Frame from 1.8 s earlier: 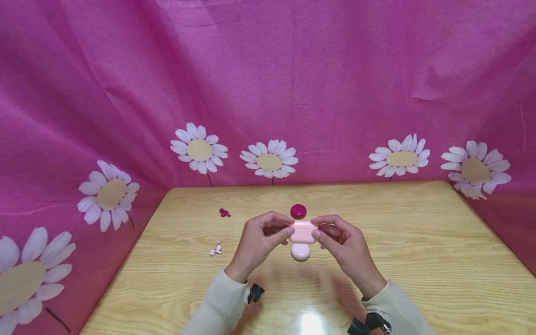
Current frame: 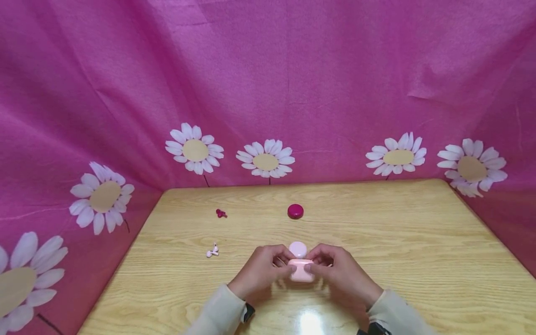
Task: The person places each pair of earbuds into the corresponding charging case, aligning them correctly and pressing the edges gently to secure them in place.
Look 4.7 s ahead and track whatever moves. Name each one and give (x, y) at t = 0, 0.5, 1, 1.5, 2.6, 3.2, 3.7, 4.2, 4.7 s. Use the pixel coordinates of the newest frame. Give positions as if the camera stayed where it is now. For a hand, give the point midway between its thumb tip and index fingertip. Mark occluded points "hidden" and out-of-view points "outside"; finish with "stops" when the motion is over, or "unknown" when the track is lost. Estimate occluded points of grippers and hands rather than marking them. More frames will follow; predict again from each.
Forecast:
pink rectangular earbud case: (301, 270) (301, 293) stops
round pale pink earbud case: (298, 249) (298, 249) (298, 249) (298, 249) (298, 249) (298, 249) (300, 249) (300, 244) (297, 229)
left hand: (298, 260) (296, 281) (295, 285) (295, 286) (290, 249) (283, 239) (283, 237) (287, 234) (294, 222)
right hand: (308, 260) (306, 280) (306, 284) (305, 283) (309, 248) (304, 230) (307, 229) (311, 228) (306, 222)

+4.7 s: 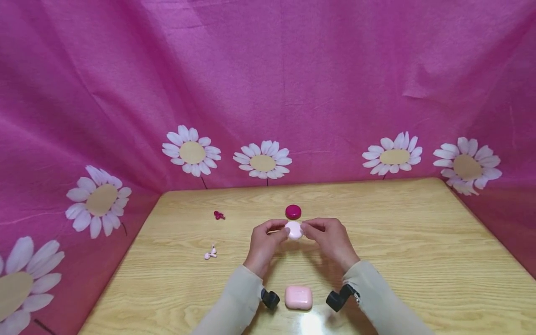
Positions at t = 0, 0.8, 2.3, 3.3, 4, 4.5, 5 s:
round pale pink earbud case: (294, 230) (295, 214) (298, 215) stops
left hand: (292, 222) (289, 207) (297, 213) (296, 210) stops
right hand: (303, 222) (303, 208) (306, 212) (306, 209) stops

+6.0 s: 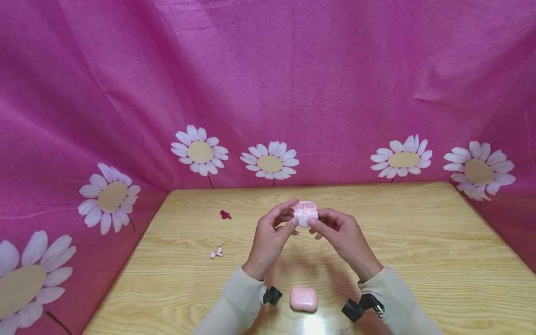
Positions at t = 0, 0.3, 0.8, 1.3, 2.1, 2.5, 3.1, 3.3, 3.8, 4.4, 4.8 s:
round pale pink earbud case: (306, 215) (306, 215) (304, 217) (304, 218) (302, 219) (302, 219) (301, 221) (300, 222) stops
pale pink earbud: (214, 255) (214, 255) (214, 255) (214, 254) (214, 253) (214, 253) (214, 251) (215, 245) (237, 227) (268, 213) (279, 211)
left hand: (300, 208) (301, 209) (287, 211) (254, 229) (219, 248) (219, 251) (220, 249) (224, 244) (241, 225) (271, 212) (282, 210)
right hand: (310, 216) (310, 216) (309, 219) (309, 222) (309, 223) (308, 223) (308, 224) (307, 224) stops

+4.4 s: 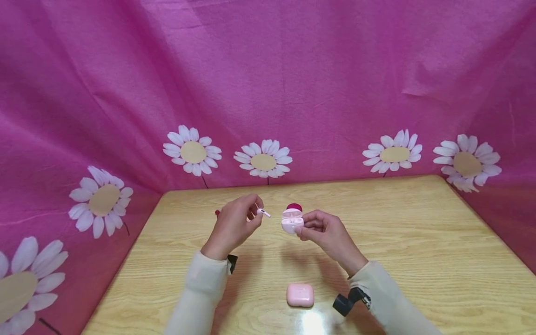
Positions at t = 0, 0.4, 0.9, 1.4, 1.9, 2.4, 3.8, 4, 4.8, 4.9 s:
pale pink earbud: (261, 211) (271, 209) (273, 212) (277, 216) (279, 218) (281, 220) (284, 222) stops
left hand: (265, 210) (276, 208) (279, 212) (284, 216) (286, 218) stops

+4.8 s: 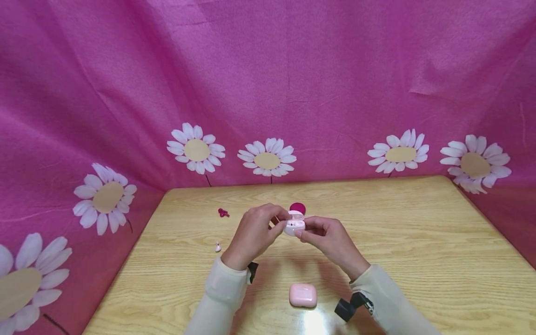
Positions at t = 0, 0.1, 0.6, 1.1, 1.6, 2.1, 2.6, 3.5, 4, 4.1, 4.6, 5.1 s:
left hand: (291, 220) (292, 220) (294, 220) (294, 219) (269, 207) (247, 204) (229, 208) (226, 232) (227, 239) stops

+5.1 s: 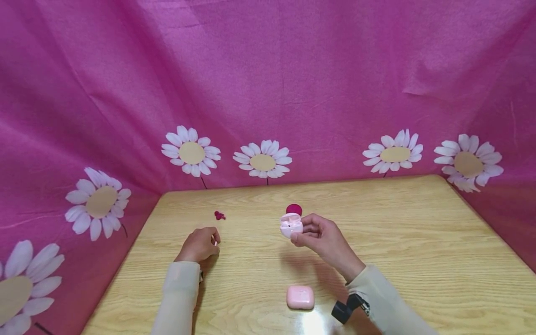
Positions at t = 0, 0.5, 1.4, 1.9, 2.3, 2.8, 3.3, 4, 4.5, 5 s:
pale pink earbud: (215, 243) (220, 239) (238, 229) (255, 218) (262, 215) (266, 215) (272, 215) (278, 215) (282, 218) (285, 221)
left hand: (223, 243) (227, 239) (248, 228) (265, 219) (273, 215) (273, 215) (281, 216) (283, 213) (287, 218) (290, 220)

